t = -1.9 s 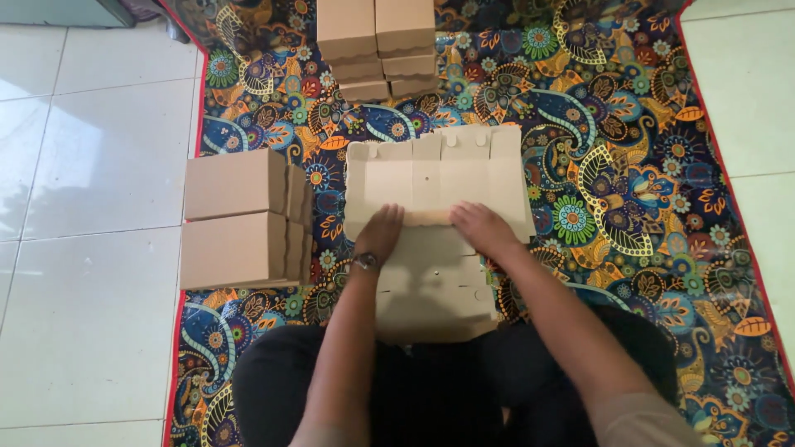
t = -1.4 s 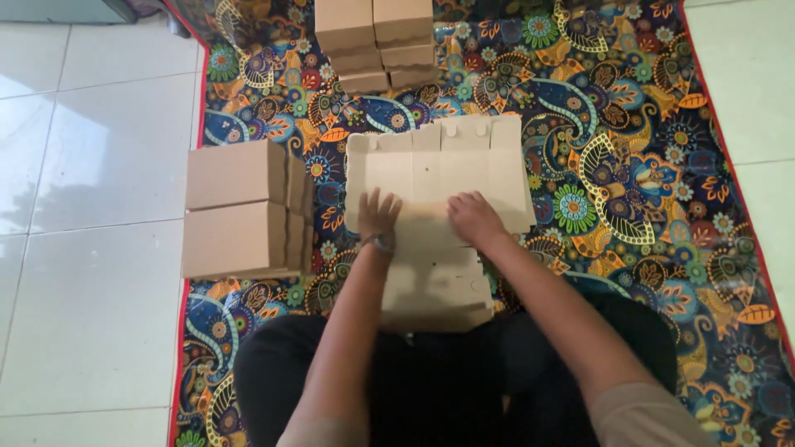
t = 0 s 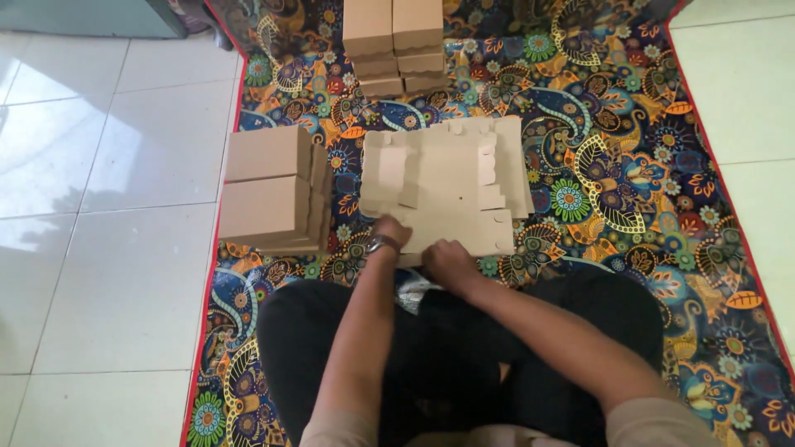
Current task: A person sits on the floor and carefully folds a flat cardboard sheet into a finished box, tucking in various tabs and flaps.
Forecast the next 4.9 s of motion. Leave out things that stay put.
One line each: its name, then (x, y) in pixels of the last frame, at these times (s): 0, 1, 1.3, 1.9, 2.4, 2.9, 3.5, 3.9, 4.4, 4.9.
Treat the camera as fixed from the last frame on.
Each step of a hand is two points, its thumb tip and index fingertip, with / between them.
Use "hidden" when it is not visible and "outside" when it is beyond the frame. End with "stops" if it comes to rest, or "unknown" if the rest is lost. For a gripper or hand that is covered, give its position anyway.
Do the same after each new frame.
die-cut brown cardboard box blank: (447, 196) (450, 157) (451, 167) (459, 168) (458, 166) (457, 165) (459, 166) (456, 171) (467, 175) (463, 174)
left hand: (409, 227)/(395, 222) (423, 220)/(417, 214) (426, 223)/(419, 217) (440, 228)/(433, 222) (452, 228)/(440, 214) (456, 229)/(442, 215) (453, 229)/(439, 214) (458, 228)/(445, 228) (472, 227)/(449, 234) (466, 230)/(449, 230)
right hand: (430, 266)/(432, 262) (472, 221)/(465, 219) (453, 241)/(453, 242) (459, 242)/(462, 242) (465, 232)/(464, 230) (465, 229)/(464, 229) (461, 228)/(462, 233) (466, 232)/(462, 234) (473, 236)/(460, 236) (471, 240)/(461, 242)

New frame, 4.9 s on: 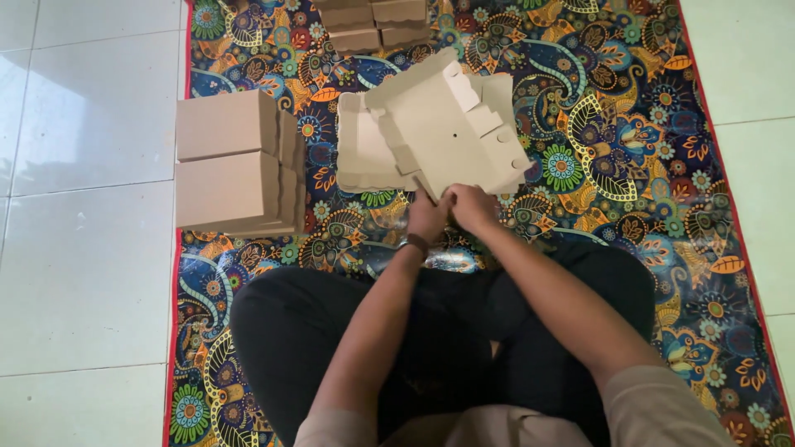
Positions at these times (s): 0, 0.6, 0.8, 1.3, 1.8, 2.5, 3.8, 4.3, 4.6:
die-cut brown cardboard box blank: (447, 133) (417, 138) (412, 140) (415, 147) (412, 144) stops
left hand: (452, 195)/(434, 196) (398, 182)/(377, 163) (468, 202)/(457, 181) (455, 185)/(446, 193) (435, 187)/(439, 186) (436, 190)/(437, 184) (438, 191)/(443, 181) (440, 192)/(444, 179) (436, 191)/(438, 182)
right hand: (458, 207)/(447, 209) (479, 186)/(483, 183) (478, 187)/(483, 180) (468, 191)/(473, 197) (448, 192)/(455, 180) (448, 192)/(462, 178) (450, 190)/(453, 186) stops

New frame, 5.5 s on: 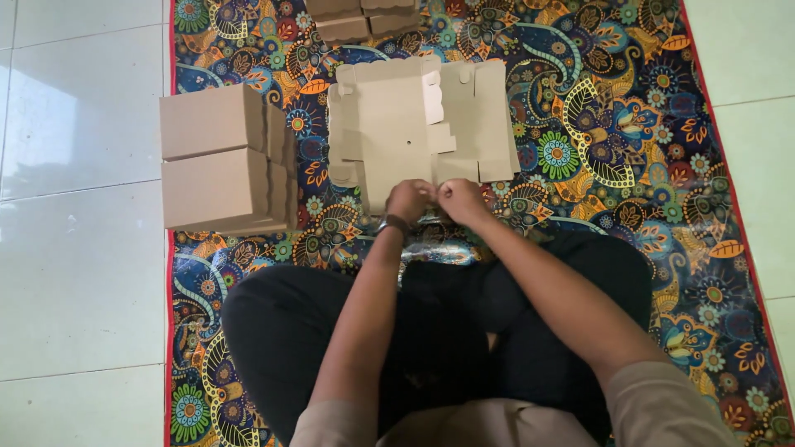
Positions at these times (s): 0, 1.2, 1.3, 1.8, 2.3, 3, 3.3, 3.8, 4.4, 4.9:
die-cut brown cardboard box blank: (397, 142) (480, 136) (487, 138) (490, 144) (481, 158) (483, 169) (480, 164) (479, 185) (480, 192) (444, 179)
left hand: (430, 196)/(434, 193) (463, 196)/(463, 147) (463, 196)/(466, 147) (454, 161)/(448, 136) (436, 160)/(435, 164) (434, 162)/(433, 170) (438, 168)/(435, 163) (427, 157)/(435, 156) (414, 167)/(419, 159) (418, 172)/(411, 167)
right hand: (440, 197)/(437, 198) (517, 104)/(508, 113) (515, 114)/(512, 116) (479, 142)/(481, 132) (447, 158)/(454, 155) (455, 165)/(452, 168) (452, 171)/(459, 159) (467, 184)/(482, 171) (456, 181)/(471, 173) (464, 163)/(478, 159)

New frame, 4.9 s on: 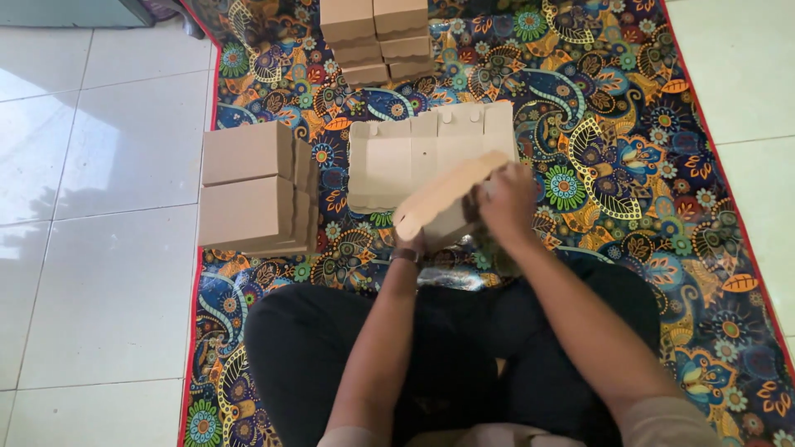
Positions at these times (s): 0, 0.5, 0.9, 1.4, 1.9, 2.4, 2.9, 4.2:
die-cut brown cardboard box blank: (457, 209) (462, 202) (467, 209) (429, 167) (422, 157) (397, 191) (402, 188) (406, 182)
left hand: (432, 202)/(426, 198) (437, 191)/(434, 201) (428, 192)/(426, 195) (394, 169)/(385, 180) (425, 168)/(413, 170) (422, 171)/(418, 180) (413, 181)/(400, 175) (441, 205)/(441, 196)
right hand: (476, 193)/(488, 190) (512, 160)/(511, 166) (507, 179)/(517, 180) (470, 187)/(484, 167) (450, 187)/(488, 165) (434, 217)/(450, 191) (443, 203)/(446, 196) (454, 205)/(461, 216)

